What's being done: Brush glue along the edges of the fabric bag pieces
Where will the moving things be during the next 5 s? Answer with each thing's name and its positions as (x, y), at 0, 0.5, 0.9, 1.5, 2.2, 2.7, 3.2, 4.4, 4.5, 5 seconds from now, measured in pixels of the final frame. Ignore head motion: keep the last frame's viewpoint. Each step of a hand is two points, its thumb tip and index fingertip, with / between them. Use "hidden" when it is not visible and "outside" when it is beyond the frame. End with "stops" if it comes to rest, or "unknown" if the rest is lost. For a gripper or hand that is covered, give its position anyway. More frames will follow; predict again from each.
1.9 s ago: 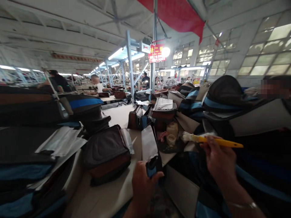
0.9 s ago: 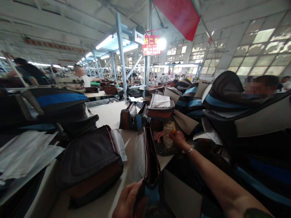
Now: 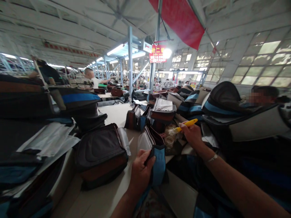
yellow-handled glue brush: (184, 126) (174, 132) (178, 134) (167, 134) (154, 145) (168, 164) (153, 164) (181, 122) (196, 115) (186, 151)
dark bag piece with light blue stripe: (152, 154) (155, 153) (155, 155) (156, 152) (156, 157) (145, 160) (138, 166) (148, 167) (150, 172) (155, 174)
left hand: (154, 157)/(156, 153) (158, 156)/(160, 153) (158, 156)/(160, 156) (165, 161)/(169, 157) (169, 164)/(173, 162) (137, 166)/(139, 163) (134, 170)/(128, 161) (140, 156)/(141, 152) (142, 153)/(142, 148) (147, 133)/(147, 132)
right hand: (180, 124)/(181, 127) (166, 136)/(170, 139) (170, 138)/(172, 140) (164, 138)/(170, 142) (161, 145)/(163, 145) (168, 152)/(169, 156) (157, 152)/(158, 157) (174, 119)/(173, 124) (193, 111)/(192, 115) (190, 144)/(193, 149)

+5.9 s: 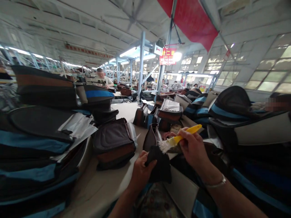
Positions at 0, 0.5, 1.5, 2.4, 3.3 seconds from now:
yellow-handled glue brush: (180, 137) (170, 136) (167, 135) hidden (161, 130)
dark bag piece with light blue stripe: (157, 154) (159, 154) (157, 151) (147, 158) (156, 162)
left hand: (156, 160)/(156, 160) (160, 156)/(161, 156) (164, 156)/(168, 151) (135, 153)/(132, 151) (146, 152)/(146, 148)
right hand: (179, 132)/(180, 135) (168, 134)/(169, 138) (167, 137)/(172, 139) unknown

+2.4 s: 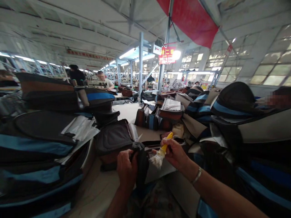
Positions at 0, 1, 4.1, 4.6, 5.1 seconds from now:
yellow-handled glue brush: hidden (161, 130) hidden (213, 144) (177, 136)
dark bag piece with light blue stripe: (149, 159) (157, 162) (164, 102) stops
dark bag piece with brown and blue stripes: (115, 142) (115, 142) (122, 143) (148, 153) (152, 151)
left hand: (137, 154)/(134, 152) (147, 153)/(147, 148) (109, 131)/(111, 140) (131, 151)/(131, 152) (145, 170)/(145, 166)

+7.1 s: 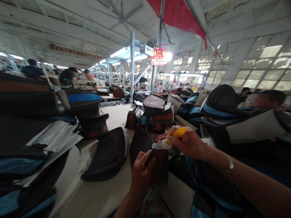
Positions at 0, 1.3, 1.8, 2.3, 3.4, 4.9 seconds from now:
yellow-handled glue brush: (173, 136) (177, 139) (142, 169) (142, 144) (172, 148) (167, 143)
dark bag piece with brown and blue stripes: (149, 155) (147, 159) (131, 161) (133, 173) (146, 169) (144, 165)
left hand: (155, 158)/(155, 153) (144, 160)/(144, 155) (128, 167)/(117, 160) (128, 162)/(131, 160) (146, 131)/(146, 128) (145, 168)/(144, 175)
right hand: (167, 137)/(168, 140) (176, 131)/(177, 136) (144, 157)/(143, 163) (140, 139)/(141, 144) (175, 142)/(175, 146) (157, 145)/(159, 150)

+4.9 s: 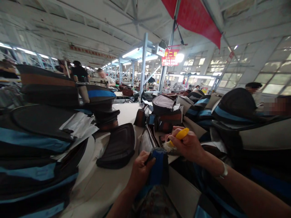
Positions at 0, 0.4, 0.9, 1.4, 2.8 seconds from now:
yellow-handled glue brush: (177, 137) (166, 140) (164, 135) (158, 142) (150, 135)
dark bag piece with brown and blue stripes: (154, 156) (153, 155) (154, 153) (153, 153) (148, 166)
left hand: (155, 158)/(153, 165) (156, 158)/(156, 163) (157, 161)/(161, 155) (158, 163)/(162, 159) (143, 162)/(144, 160)
right hand: (168, 138)/(169, 143) (162, 138)/(164, 143) (160, 138)/(166, 142) (157, 144)/(163, 146) (147, 130)/(150, 136)

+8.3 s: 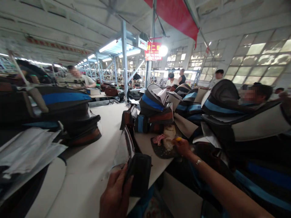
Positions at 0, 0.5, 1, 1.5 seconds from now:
yellow-handled glue brush: (177, 140) (181, 141) (162, 144) (157, 154)
black bag piece: (132, 163) (134, 170) (138, 176) (137, 183)
left hand: (129, 179)/(128, 165) (131, 180)/(129, 164) (138, 179)/(139, 165) (137, 187)/(137, 171)
right hand: (172, 140)/(173, 142) (176, 138)/(178, 145) (156, 147)/(157, 150) (153, 158)/(154, 158)

